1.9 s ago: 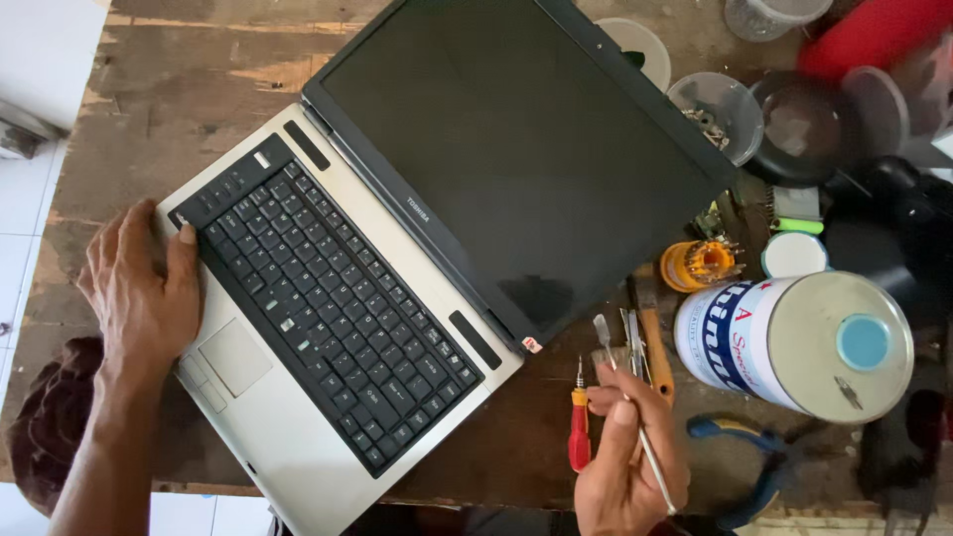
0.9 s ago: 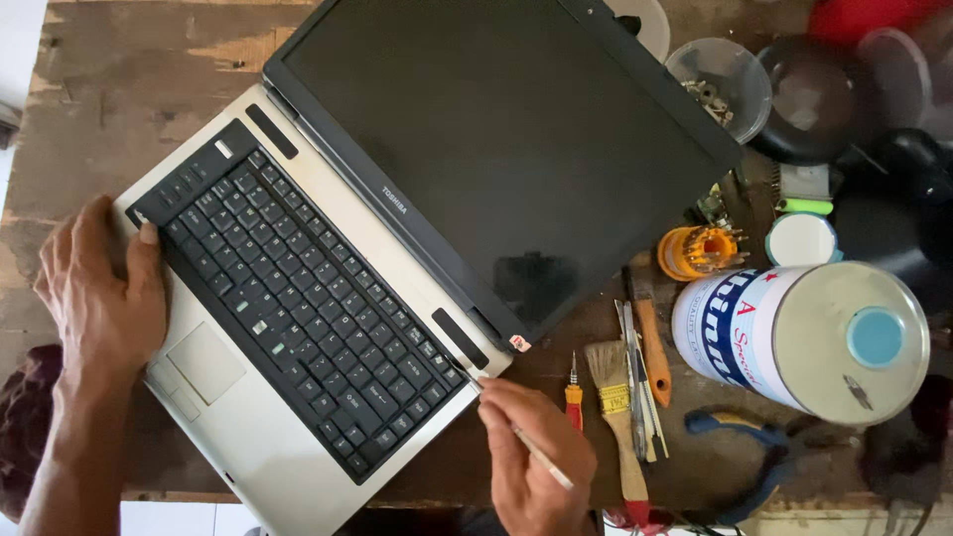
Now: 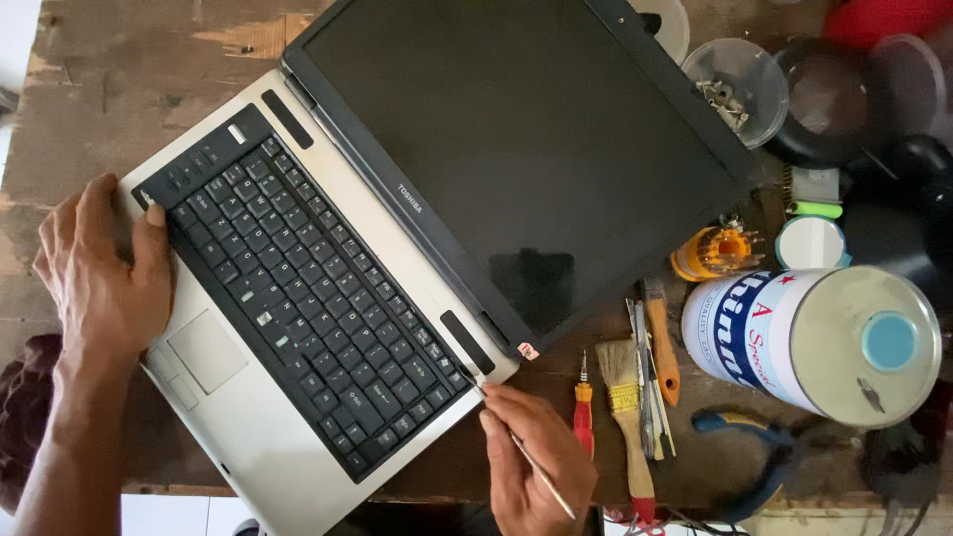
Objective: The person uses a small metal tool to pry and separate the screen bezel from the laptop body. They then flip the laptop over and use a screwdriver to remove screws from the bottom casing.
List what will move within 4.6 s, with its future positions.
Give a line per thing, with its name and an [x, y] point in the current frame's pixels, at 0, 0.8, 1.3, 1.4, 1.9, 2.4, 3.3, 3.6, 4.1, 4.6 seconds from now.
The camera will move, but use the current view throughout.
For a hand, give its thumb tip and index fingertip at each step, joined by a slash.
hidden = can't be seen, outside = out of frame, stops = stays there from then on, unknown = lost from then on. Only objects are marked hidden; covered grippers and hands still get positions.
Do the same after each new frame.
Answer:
thin metal pry tool: [523, 448] [503, 442] [493, 416] [492, 411] [516, 414] [470, 399] [450, 354] [444, 363] [461, 324] [457, 331]
right hand: [486, 419]/[485, 399] [464, 398]/[459, 379] [453, 385]/[450, 365] [451, 386]/[449, 362] [463, 374]/[463, 356] [436, 363]/[431, 349] [411, 331]/[408, 309] [412, 332]/[408, 316] [418, 311]/[416, 300] [414, 320]/[417, 303]

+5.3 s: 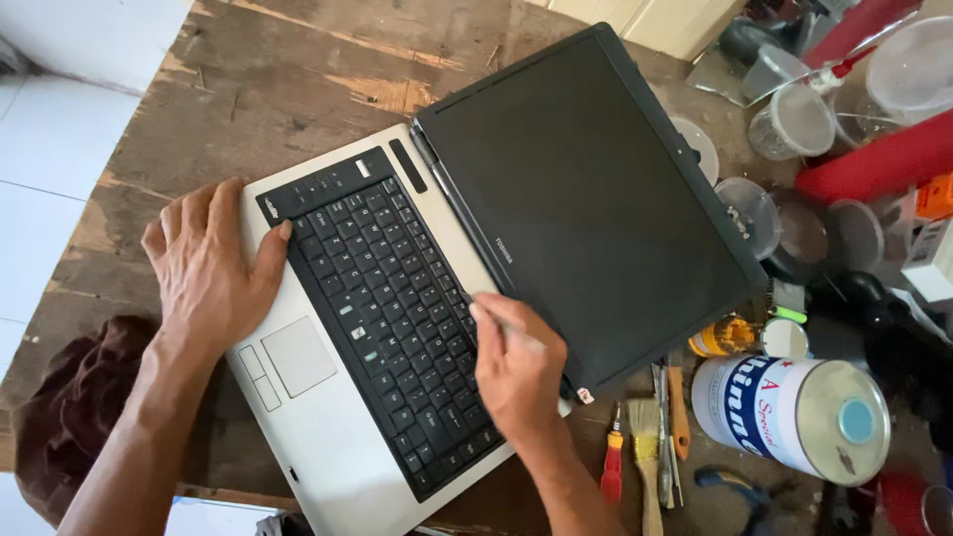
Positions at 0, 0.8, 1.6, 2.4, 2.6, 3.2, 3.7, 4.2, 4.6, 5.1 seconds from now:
thin metal pry tool: [503, 323] [533, 243] [416, 227] [476, 185] [389, 256] [385, 309] [407, 295] [371, 317] [411, 356] [415, 373]
left hand: [286, 229]/[242, 185] [289, 231]/[243, 182] [267, 226]/[238, 185] [260, 227]/[240, 185] [277, 233]/[240, 185] [291, 234]/[240, 182] [298, 240]/[241, 178] [293, 240]/[226, 177] [298, 232]/[232, 173] [352, 314]/[305, 254]
right hand: [480, 307]/[478, 296] [483, 238]/[483, 247] [407, 213]/[398, 205] [441, 181]/[426, 168] [349, 263]/[334, 255] [352, 321]/[342, 318] [374, 314]/[365, 309] [347, 320]/[336, 319] [381, 353]/[373, 346] [377, 367]/[371, 356]

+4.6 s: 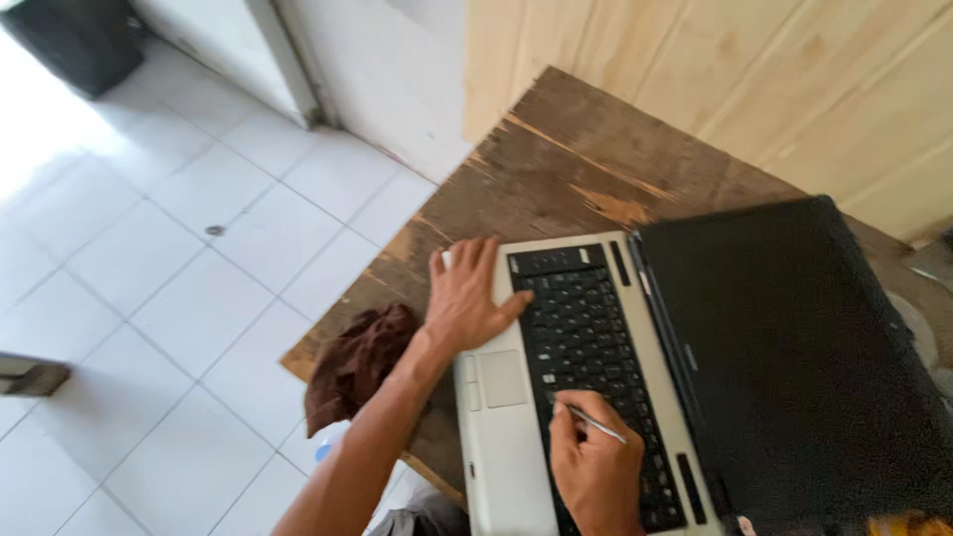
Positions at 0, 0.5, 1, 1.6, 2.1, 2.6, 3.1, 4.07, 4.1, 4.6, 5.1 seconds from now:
thin metal pry tool: [588, 420] [590, 435] [627, 480] outside outside outside outside outside outside [754, 535] outside
left hand: [529, 292]/[498, 238] [554, 366]/[533, 309] [554, 368]/[532, 310] [556, 367]/[534, 308] outside/[591, 494] outside/[591, 509] outside/[646, 509] [619, 462]/[620, 407] [616, 444]/[616, 386] [618, 410]/[605, 338] outside/[597, 483]
right hand: [564, 407]/[558, 398] [561, 417]/[557, 406] [589, 470]/[577, 466] outside outside outside outside/[710, 535] [724, 521]/[712, 500] [722, 521]/[709, 499] [719, 512]/[705, 489] outside/[933, 524]

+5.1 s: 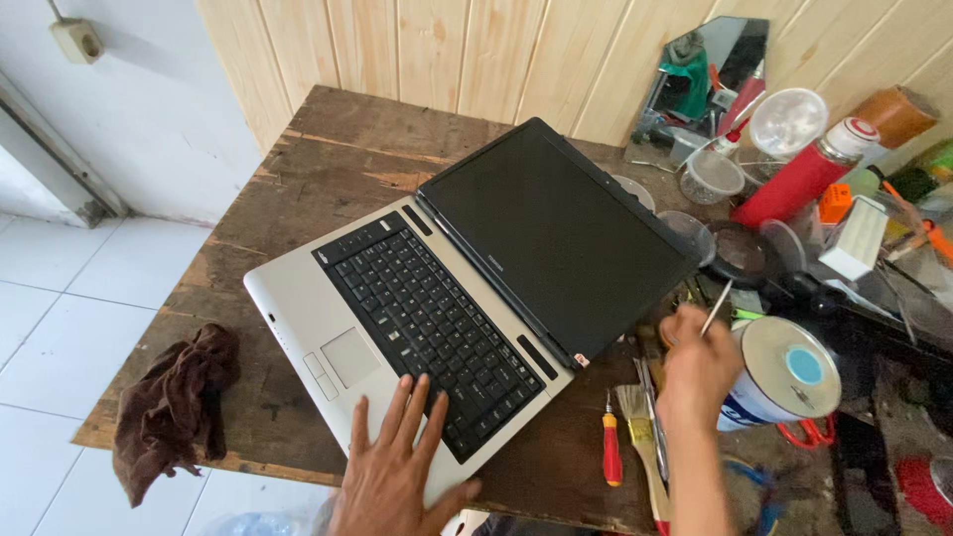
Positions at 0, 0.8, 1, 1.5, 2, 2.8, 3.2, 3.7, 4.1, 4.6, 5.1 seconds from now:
silver and black Toshiba laptop: [482, 290] [479, 284] [483, 282] [497, 286] [510, 296] [522, 301] stops
thin metal pry tool: [715, 310] [723, 242] [741, 241] [774, 237] [797, 276] [813, 356] [667, 455] [524, 428] stops
left hand: [482, 485]/[445, 394] [465, 504]/[458, 411] [468, 499]/[460, 408] [471, 495]/[456, 408] [464, 489]/[423, 395] [404, 430]/[399, 354] [399, 428]/[399, 357] [403, 306]/[401, 280] [392, 288]/[391, 269] [398, 281]/[398, 276] [375, 288]/[386, 276]
right hand: [688, 314]/[679, 308] [688, 256]/[719, 273] [700, 252]/[708, 255] [721, 250]/[736, 256] [743, 285]/[759, 279] [775, 356]/[775, 386] [663, 442]/[628, 430] [529, 437]/[524, 415] stops

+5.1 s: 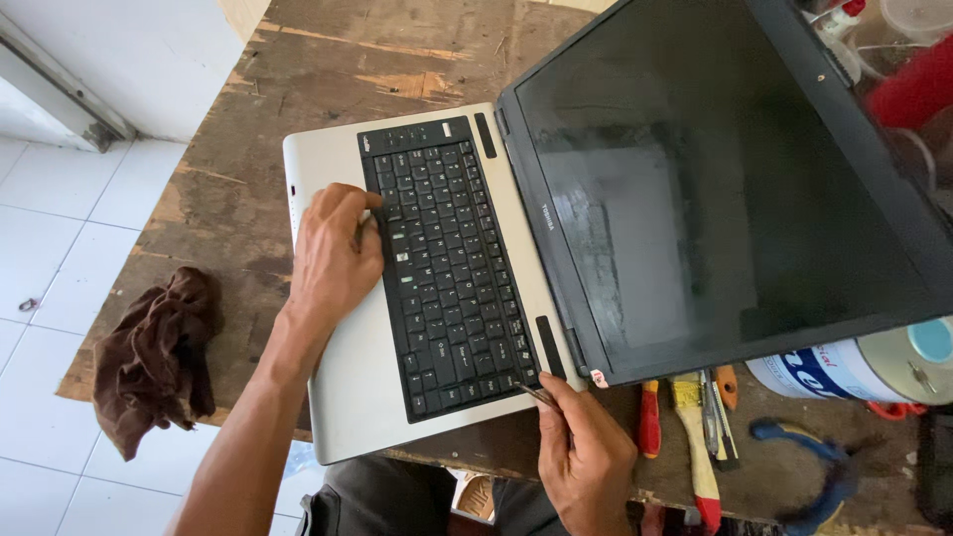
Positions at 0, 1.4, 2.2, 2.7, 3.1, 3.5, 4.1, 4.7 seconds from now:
thin metal pry tool: [536, 395] [536, 397] [536, 397] [542, 400] [605, 428] [630, 435] [602, 481] [566, 475]
left hand: [363, 226]/[377, 210] [396, 236]/[395, 205] [399, 218]/[394, 190] [403, 215]/[390, 206] [457, 328]/[442, 264] [475, 408]/[464, 330] [452, 389]/[439, 300] [455, 391]/[438, 302]
right hand: [546, 405]/[545, 379] [544, 405]/[544, 379] [544, 406]/[545, 379] [550, 406]/[550, 381] [605, 426]/[591, 397] [641, 434]/[612, 402] [585, 460]/[566, 438] [547, 442]/[537, 419]

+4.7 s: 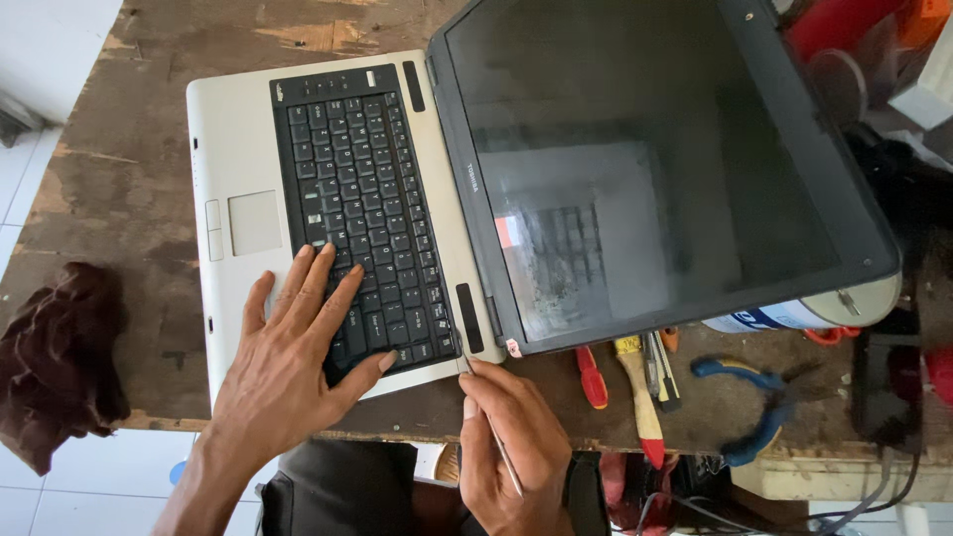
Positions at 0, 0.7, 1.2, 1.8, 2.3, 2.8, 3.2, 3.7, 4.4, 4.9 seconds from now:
thin metal pry tool: [494, 432] [510, 398] [511, 401] [498, 405] [501, 395] [462, 382] [457, 377] [453, 375] [440, 377] [435, 375]
left hand: [387, 360]/[359, 269] [393, 364]/[359, 268] [392, 365]/[360, 270] [436, 378]/[439, 327] [446, 368]/[441, 305] [437, 367]/[440, 314] [432, 367]/[437, 312] [435, 370]/[438, 313] [431, 371]/[436, 317] [429, 377]/[436, 320]
right hand: [474, 401]/[464, 379] [484, 381]/[463, 363] [493, 384]/[485, 357] [483, 393]/[472, 370] [486, 383]/[490, 356] [442, 354]/[442, 330] [442, 346]/[444, 325] [442, 347]/[445, 322] [426, 350]/[432, 329] [429, 357]/[429, 328]

